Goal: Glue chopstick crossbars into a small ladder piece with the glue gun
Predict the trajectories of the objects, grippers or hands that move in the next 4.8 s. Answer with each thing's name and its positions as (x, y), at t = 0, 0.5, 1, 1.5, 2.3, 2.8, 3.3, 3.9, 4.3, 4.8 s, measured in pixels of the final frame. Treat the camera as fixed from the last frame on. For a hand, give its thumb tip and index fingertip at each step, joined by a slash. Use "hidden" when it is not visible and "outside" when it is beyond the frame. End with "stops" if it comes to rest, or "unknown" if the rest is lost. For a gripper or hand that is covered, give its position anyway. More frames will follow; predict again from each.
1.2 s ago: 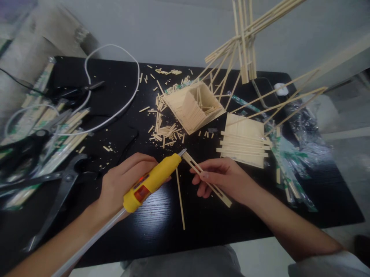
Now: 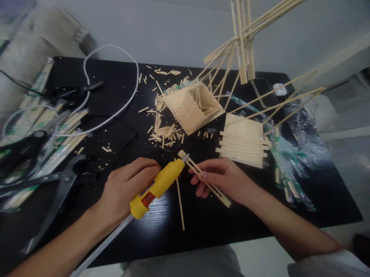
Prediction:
yellow hot glue gun: (157, 187) (158, 186) (156, 185) (157, 187) (162, 189) (160, 189) (155, 183) (151, 180) (154, 187) (160, 190)
left hand: (155, 182)/(161, 174) (156, 179)/(160, 174) (155, 180)/(161, 174) (154, 181)/(161, 175) (157, 181)/(161, 175) (155, 183)/(163, 177) (150, 177)/(158, 173) (149, 176)/(157, 172) (149, 180)/(158, 173) (154, 179)/(160, 175)

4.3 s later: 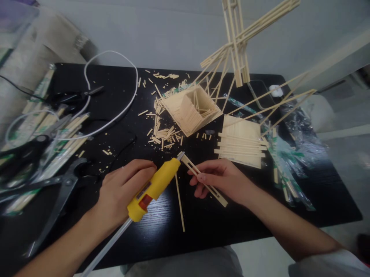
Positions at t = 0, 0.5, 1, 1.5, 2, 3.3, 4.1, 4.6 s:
yellow hot glue gun: (154, 189) (160, 191) (156, 185) (140, 169) (147, 165) (166, 190) (158, 181) (155, 184)
small chopstick ladder piece: (203, 179) (203, 180) (204, 179) (203, 176) (203, 172) (203, 182) stops
left hand: (149, 182)/(158, 175) (154, 181)/(160, 177) (151, 180)/(158, 174) (154, 163)/(146, 162) (160, 167)/(146, 164) (172, 187)/(169, 183) (162, 177)/(163, 175) (159, 176)/(161, 174)
right hand: (194, 176)/(188, 174) (193, 176)/(187, 174) (194, 175)/(189, 173) (194, 172)/(190, 170) (199, 161)/(190, 167) (192, 177)/(195, 174) (193, 176)/(196, 174) (193, 181)/(196, 176)

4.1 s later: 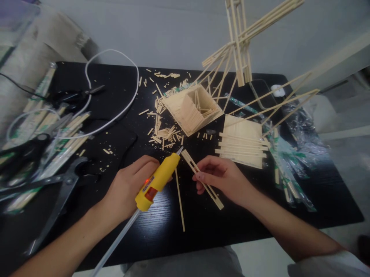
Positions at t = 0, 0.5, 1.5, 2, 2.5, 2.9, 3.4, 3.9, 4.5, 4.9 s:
yellow hot glue gun: (158, 181) (155, 183) (139, 165) (139, 173) (125, 166) (136, 175) (139, 181) (150, 189) stops
small chopstick ladder piece: (202, 178) (203, 180) (199, 165) (196, 164) (201, 172) (206, 202) (201, 181) (201, 177) stops
left hand: (162, 177)/(164, 174) (160, 176)/(161, 173) (167, 172)/(153, 174) (171, 180)/(149, 179) (165, 176)/(145, 176) (167, 195)/(146, 186) (161, 178)/(154, 177) (169, 185)/(156, 186) stops
right hand: (193, 176)/(197, 174) (194, 181)/(197, 176) (209, 154)/(210, 154) (208, 156)/(211, 155) (200, 175)/(203, 170) (198, 188)/(194, 209) (191, 182)/(194, 181) (193, 178)/(191, 175) stops

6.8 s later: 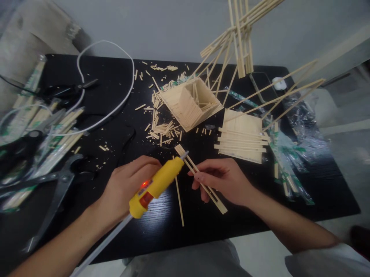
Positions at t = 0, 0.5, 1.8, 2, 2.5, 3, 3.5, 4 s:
yellow hot glue gun: (156, 186) (152, 184) (143, 187) (144, 189) (143, 185) (154, 189) (152, 185) (151, 182)
left hand: (159, 178)/(161, 172) (156, 175)/(160, 170) (159, 175)/(144, 183) (161, 176)/(146, 184) (158, 173)/(153, 170) (156, 176)/(160, 172) stops

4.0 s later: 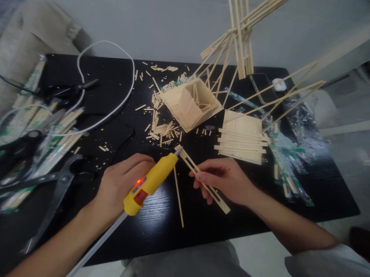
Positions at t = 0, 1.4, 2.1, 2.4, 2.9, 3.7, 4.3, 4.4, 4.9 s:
yellow hot glue gun: (151, 183) (149, 178) (151, 181) (141, 170) (146, 176) (160, 186) (156, 183) (155, 180) (153, 184)
small chopstick ladder piece: (203, 180) (202, 179) (201, 180) (200, 179) (203, 169) (202, 180) stops
left hand: (154, 175)/(159, 174) (149, 174)/(154, 171) (150, 175)/(155, 172) (142, 167)/(147, 164) (145, 172)/(153, 167) (155, 176)/(162, 176) (155, 177)/(160, 175) (154, 176)/(159, 173) (152, 176)/(157, 174)
right hand: (191, 179)/(190, 178) (191, 174)/(189, 178) (191, 175)/(188, 179) (191, 175)/(188, 179) (199, 159)/(187, 169) (192, 172)/(184, 173) stops

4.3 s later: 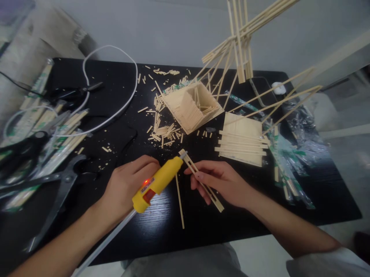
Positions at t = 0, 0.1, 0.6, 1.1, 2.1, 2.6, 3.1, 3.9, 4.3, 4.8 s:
yellow hot glue gun: (157, 183) (156, 180) (155, 185) (147, 188) (153, 188) (156, 190) (157, 189) (152, 186) (159, 190) (156, 185)
left hand: (156, 178)/(161, 176) (156, 177)/(160, 174) (154, 176)/(159, 174) (150, 176)/(150, 183) (151, 178)/(157, 175) (152, 177)/(158, 177) (154, 178)/(159, 179) (152, 177)/(156, 177) (156, 178)/(159, 180) (156, 178)/(159, 179)
right hand: (192, 174)/(184, 176) (192, 174)/(183, 177) (193, 173)/(184, 175) (193, 174)/(183, 167) (195, 178)/(183, 170) stops

